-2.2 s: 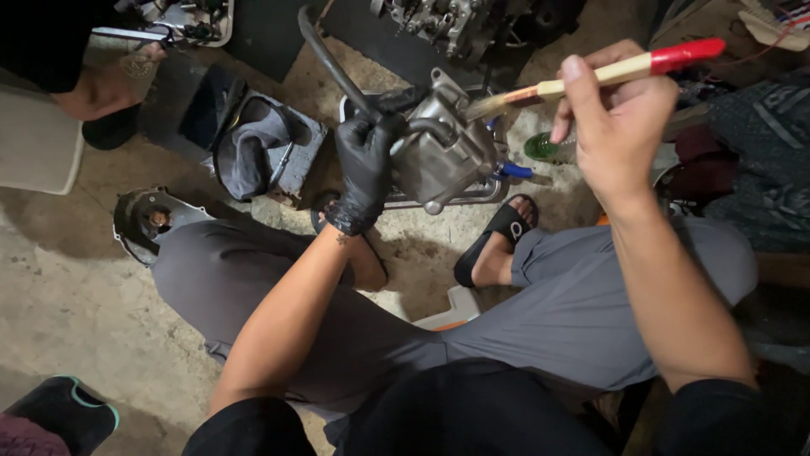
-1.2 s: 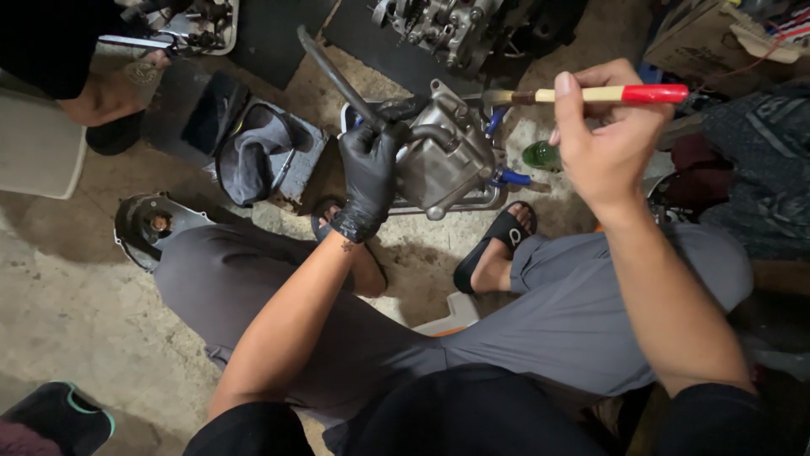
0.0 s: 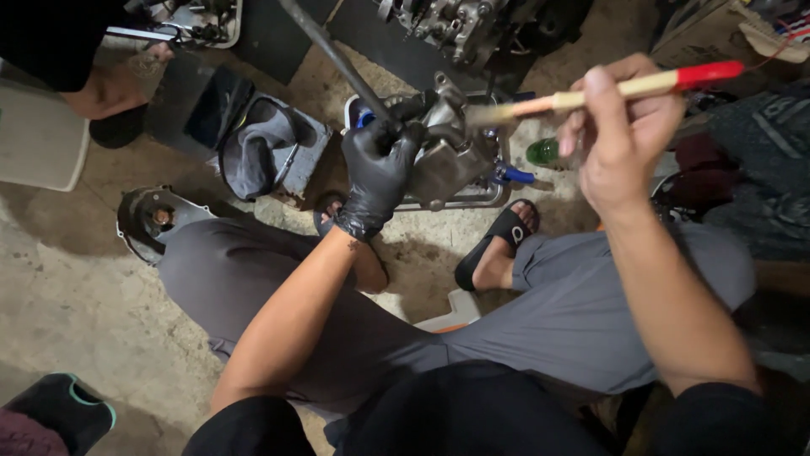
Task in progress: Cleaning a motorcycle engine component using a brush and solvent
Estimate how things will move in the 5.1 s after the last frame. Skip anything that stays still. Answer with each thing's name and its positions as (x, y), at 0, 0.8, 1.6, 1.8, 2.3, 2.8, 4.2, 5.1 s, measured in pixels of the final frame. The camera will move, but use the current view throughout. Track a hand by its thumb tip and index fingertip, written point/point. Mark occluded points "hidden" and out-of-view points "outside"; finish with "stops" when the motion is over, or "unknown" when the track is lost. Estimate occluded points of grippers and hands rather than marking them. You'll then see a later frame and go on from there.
red-tipped wooden paintbrush: (605, 92) (575, 101) (569, 115) (564, 116) (557, 130) (534, 148) (583, 113) (562, 131)
left hand: (419, 123)/(421, 109) (434, 143)/(431, 117) (426, 152)/(428, 118) (441, 161)/(440, 129) (435, 157)/(441, 132) (427, 143)/(423, 136) (412, 125)/(419, 112) (417, 141)/(419, 120)
right hand: (590, 74)/(590, 95) (558, 88)/(560, 94) (536, 99)/(543, 117) (532, 102)/(540, 121) (524, 123)/(536, 126) (511, 141)/(516, 140) (561, 97)/(563, 100) (531, 113)/(534, 121)

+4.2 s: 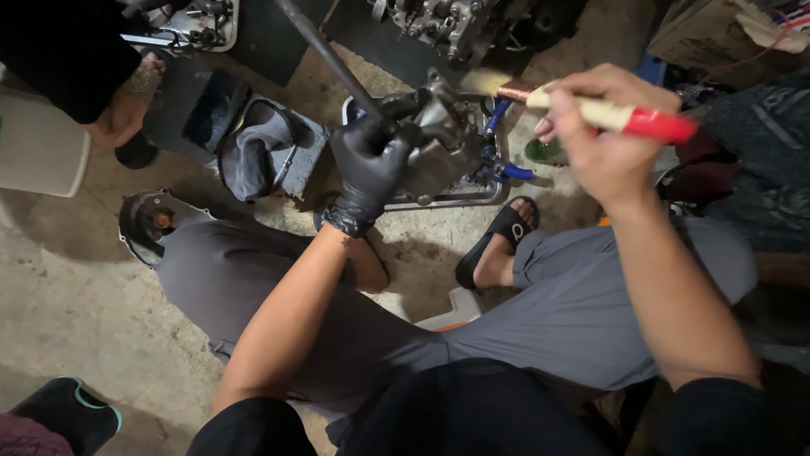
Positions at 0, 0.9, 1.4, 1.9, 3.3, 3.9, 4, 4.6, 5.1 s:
red-tipped wooden paintbrush: (576, 106) (555, 125) (547, 134) (566, 131) (558, 130) (566, 114) (581, 105) (577, 123) (577, 108)
right hand: (553, 91)/(556, 94) (523, 108)/(527, 116) (527, 123)/(523, 124) (542, 117)/(535, 122) (534, 122)/(527, 122) (546, 106)/(538, 107) (556, 90)/(552, 95) (545, 99)/(534, 117) (547, 94)/(547, 95)

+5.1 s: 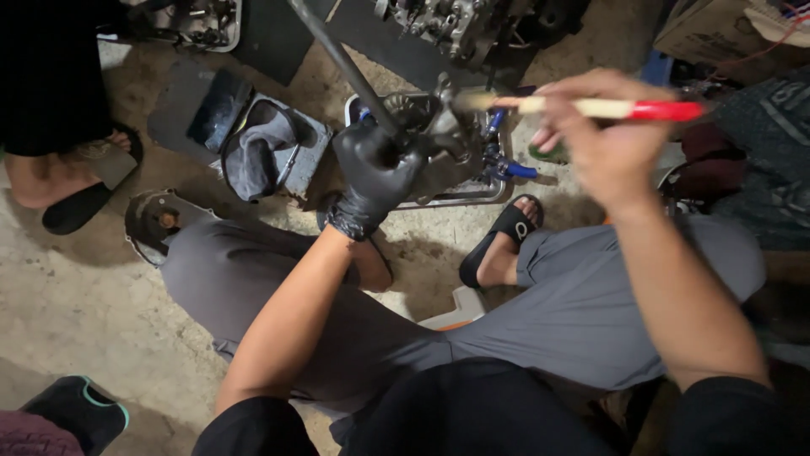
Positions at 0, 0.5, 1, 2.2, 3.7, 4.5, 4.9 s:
red-tipped wooden paintbrush: (578, 106) (562, 125) (558, 120) (575, 132) (564, 96) (531, 133) (540, 144)
metal valve cover with black hose: (439, 134) (444, 136) (444, 143) (444, 144) (444, 139) (461, 125) (488, 111)
left hand: (419, 133)/(422, 115) (434, 153)/(430, 122) (443, 168)/(431, 132) (446, 172)/(442, 143) (431, 154)/(421, 131) (416, 136)/(427, 104) (432, 111)/(438, 97)
right hand: (548, 93)/(548, 93) (536, 99)/(529, 123) (540, 92)/(530, 116) (553, 104)/(539, 126) (543, 84)/(528, 90) (459, 177)/(494, 95) (473, 155)/(520, 83)

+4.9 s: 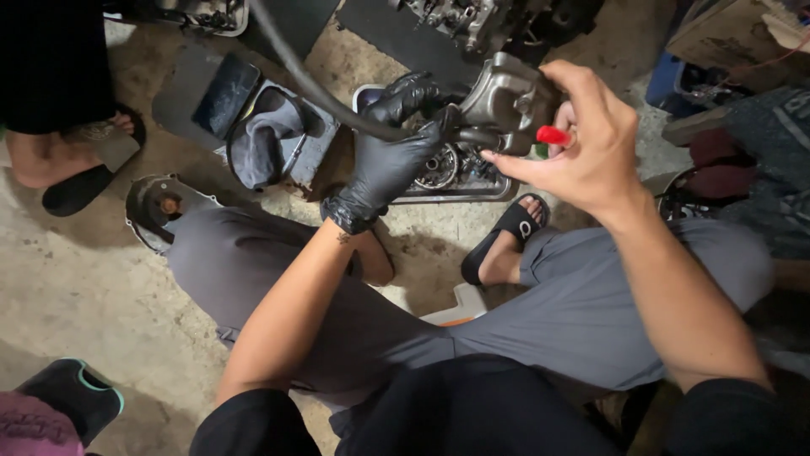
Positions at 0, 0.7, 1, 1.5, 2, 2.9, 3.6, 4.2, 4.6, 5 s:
red-tipped wooden paintbrush: (559, 142) (541, 153) (543, 153) (563, 136) (573, 129) (581, 127) (618, 92) (594, 74) (582, 100) (561, 107)
metal valve cover with black hose: (509, 106) (492, 114) (493, 115) (507, 102) (512, 101) (511, 101) (476, 100) (473, 102) (475, 103) (467, 109)
left hand: (453, 104)/(459, 90) (447, 99)/(438, 103) (449, 93)/(448, 103) (440, 98)/(444, 92) (436, 107)/(441, 95) (450, 114)/(451, 80) (427, 109)/(431, 100) (428, 110)/(430, 101) (438, 104)/(441, 97) (434, 113)/(434, 106)
right hand: (489, 151)/(544, 79) (482, 161)/(529, 88) (479, 160)/(526, 90) (489, 149)/(543, 77) (491, 153)/(551, 72) (495, 152)/(554, 72) (595, 72)/(572, 70) (592, 74)/(572, 57) (576, 101)/(556, 86) (554, 110)/(536, 95)

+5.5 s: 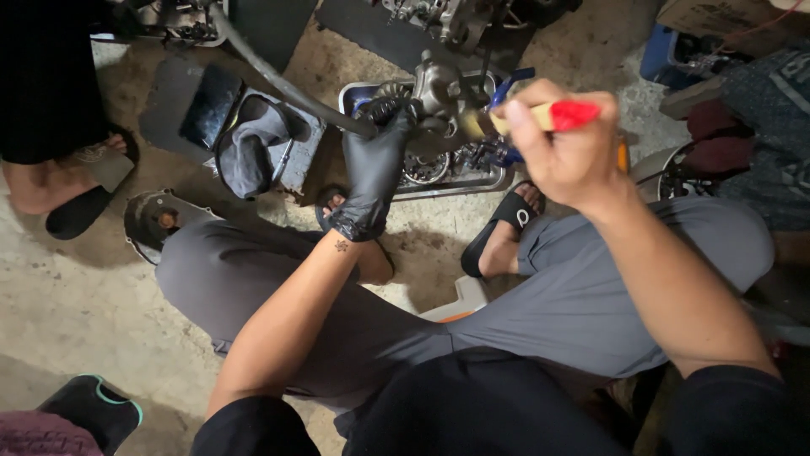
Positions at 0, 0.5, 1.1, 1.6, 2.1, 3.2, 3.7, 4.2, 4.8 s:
red-tipped wooden paintbrush: (529, 120) (538, 108) (568, 74) (630, 60) (470, 164) (502, 152) (518, 144) (563, 110) (657, 112)
metal valve cover with black hose: (440, 104) (442, 105) (442, 108) (399, 104) (411, 141) (453, 113) (469, 118) (440, 134) (411, 114)
left hand: (412, 112)/(412, 101) (414, 115)/(414, 105) (418, 113)/(420, 108) (387, 92)/(387, 99) (389, 108)/(387, 114) (428, 115)/(427, 109) (463, 150)/(445, 106) (406, 136)/(412, 123) (392, 128)/(391, 138)
right hand: (515, 103)/(505, 105) (528, 94)/(511, 98) (540, 73)/(541, 66) (612, 42)/(601, 70) (454, 176)/(458, 157) (459, 132)/(466, 144) (475, 117)/(486, 136) (515, 100)/(507, 116) (601, 107)/(602, 118)

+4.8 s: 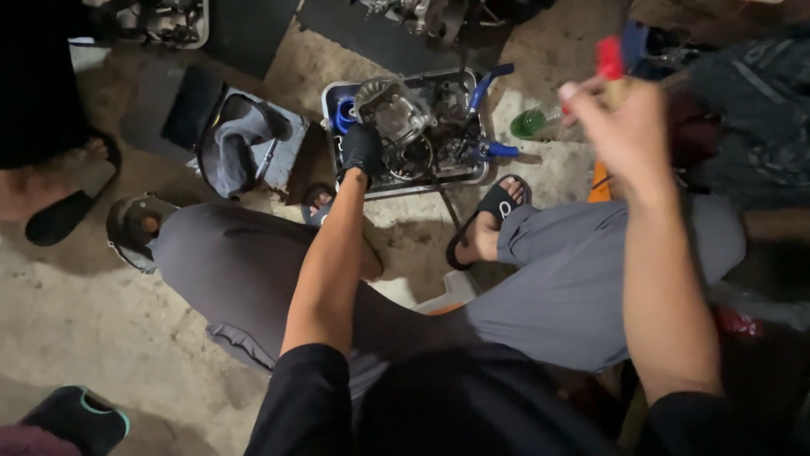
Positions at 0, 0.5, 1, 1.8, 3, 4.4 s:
red-tipped wooden paintbrush: (616, 99) (489, 183) (502, 147) (507, 113) (506, 121) (616, 87)
metal valve cover with black hose: (390, 114) (394, 109) (394, 111) (401, 113) (411, 105) (400, 104)
left hand: (371, 128)/(371, 139) (371, 123)/(375, 137) (396, 150)/(389, 153) (421, 122)/(413, 132) (433, 128)/(425, 124) (408, 174)/(393, 171)
right hand: (564, 96)/(567, 107) (459, 200)/(483, 188) (483, 162)/(503, 142) (488, 117)/(500, 120) (493, 125)/(502, 125) (596, 89)/(606, 88)

